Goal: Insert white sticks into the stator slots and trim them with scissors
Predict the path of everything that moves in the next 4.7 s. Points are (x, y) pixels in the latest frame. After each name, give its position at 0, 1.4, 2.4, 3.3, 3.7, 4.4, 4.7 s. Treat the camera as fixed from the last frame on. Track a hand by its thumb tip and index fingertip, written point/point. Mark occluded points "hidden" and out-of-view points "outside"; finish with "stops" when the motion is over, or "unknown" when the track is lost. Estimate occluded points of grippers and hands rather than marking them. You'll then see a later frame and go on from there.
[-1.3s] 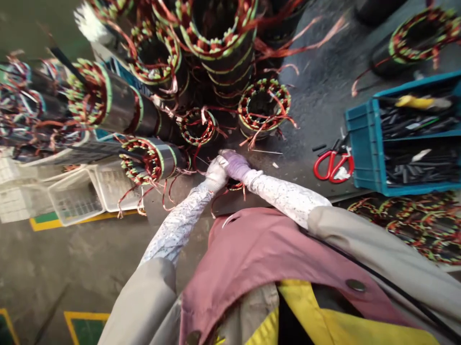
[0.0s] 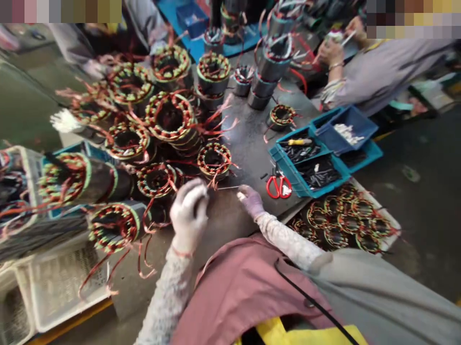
copper-wound stator: (215, 160) (231, 180) (225, 177) stops
left hand: (203, 196)/(206, 190) (236, 204)/(239, 187) (233, 200)/(237, 184) (239, 196)/(235, 185) (239, 197)/(236, 182) stops
right hand: (235, 193)/(231, 188) (277, 185)/(269, 188) (244, 184)/(238, 182) (304, 171)/(299, 170) (255, 190)/(251, 190) stops

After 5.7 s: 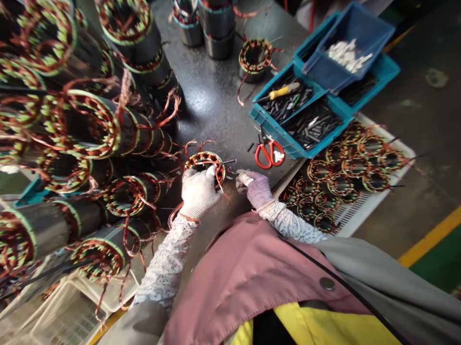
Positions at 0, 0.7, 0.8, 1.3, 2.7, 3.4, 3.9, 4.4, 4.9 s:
copper-wound stator: (205, 171) (204, 170) (197, 170) (199, 165) (197, 169) stops
black insulating sleeves: (233, 174) (233, 172) hidden hidden hidden (228, 171) stops
left hand: (220, 185)/(215, 169) (219, 187)/(216, 171) (215, 185)/(211, 176) (214, 182)/(204, 170) (214, 186)/(202, 178) (210, 184)/(205, 173) stops
right hand: (236, 174)/(235, 172) (229, 173)/(223, 171) (220, 170)/(214, 172) (301, 131)/(300, 132) (326, 111)/(330, 108) (227, 163)/(227, 167) (223, 167)/(223, 164) (228, 171)/(227, 170) (227, 169)/(223, 165)

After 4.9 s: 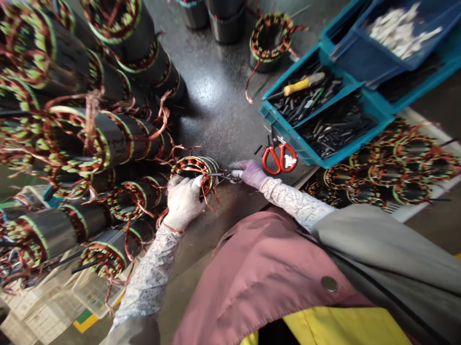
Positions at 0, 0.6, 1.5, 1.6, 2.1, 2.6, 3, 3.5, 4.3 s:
copper-wound stator: (194, 175) (192, 173) (189, 173) (187, 173) (191, 176) (183, 185) (190, 177) (193, 177) (190, 181)
left hand: (209, 192)/(205, 180) (208, 190)/(203, 179) (204, 190)/(200, 179) (205, 189)/(200, 180) (208, 190)/(203, 182) (160, 188)/(165, 173) (200, 179)/(194, 167) (174, 162)/(180, 178) (200, 183)/(201, 169)
right hand: (229, 174)/(225, 169) (225, 174)/(221, 169) (216, 173)/(221, 175) (234, 165)/(231, 166) (210, 164)/(214, 173) (207, 171)/(204, 161) (198, 176)/(192, 169) (207, 186)/(196, 171) (210, 174)/(200, 166)

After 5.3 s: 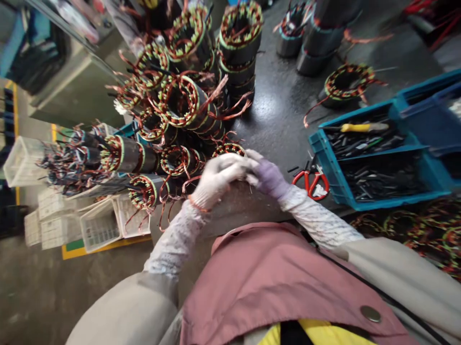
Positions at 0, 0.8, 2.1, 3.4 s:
copper-wound stator: (230, 161) (230, 161) (164, 157) (164, 157)
copper-wound stator: hidden hidden (235, 164) (231, 178)
left hand: (241, 172)/(242, 178) (243, 179)/(240, 174) (245, 173)/(245, 176) (225, 166)/(226, 170)

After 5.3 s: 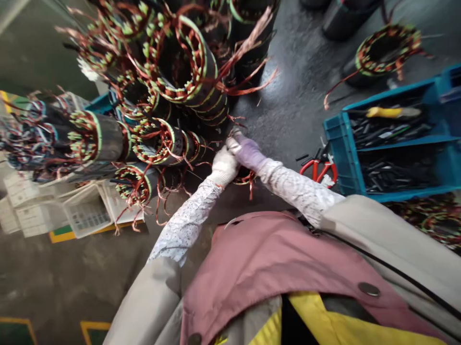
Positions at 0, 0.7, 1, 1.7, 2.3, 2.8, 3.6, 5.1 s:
copper-wound stator: (241, 167) (237, 166) (150, 137) (134, 138) stops
copper-wound stator: hidden (232, 176) (232, 176) (232, 176) (242, 170) (237, 172) (235, 172) (186, 204)
right hand: (231, 141)/(233, 133) (234, 176)/(235, 165) (150, 173)/(153, 126) (226, 154)/(219, 141) (247, 170)/(242, 165) (251, 181)/(244, 168) (244, 188)/(241, 169) (256, 172)/(251, 173)

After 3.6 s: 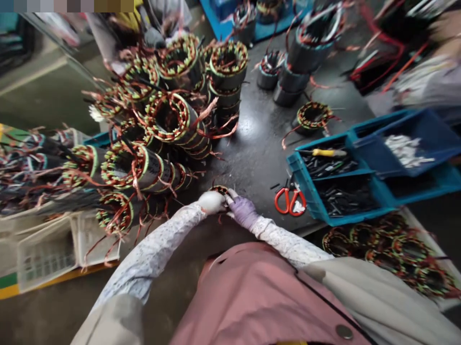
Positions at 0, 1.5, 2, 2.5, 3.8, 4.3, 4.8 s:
copper-wound stator: (220, 198) (168, 229) (95, 206) (115, 212) hidden hidden hidden
left hand: (227, 209)/(224, 206) (163, 279)/(171, 267) (107, 232)/(116, 224) (197, 224)/(199, 223) (289, 215)/(283, 208) outside (447, 99)/(435, 116)
right hand: (228, 213)/(224, 195) (235, 198)/(232, 199) (264, 212)/(262, 204) (270, 213)/(272, 203) (287, 215)/(279, 206) (441, 137)/(453, 117) (426, 132)/(419, 130)

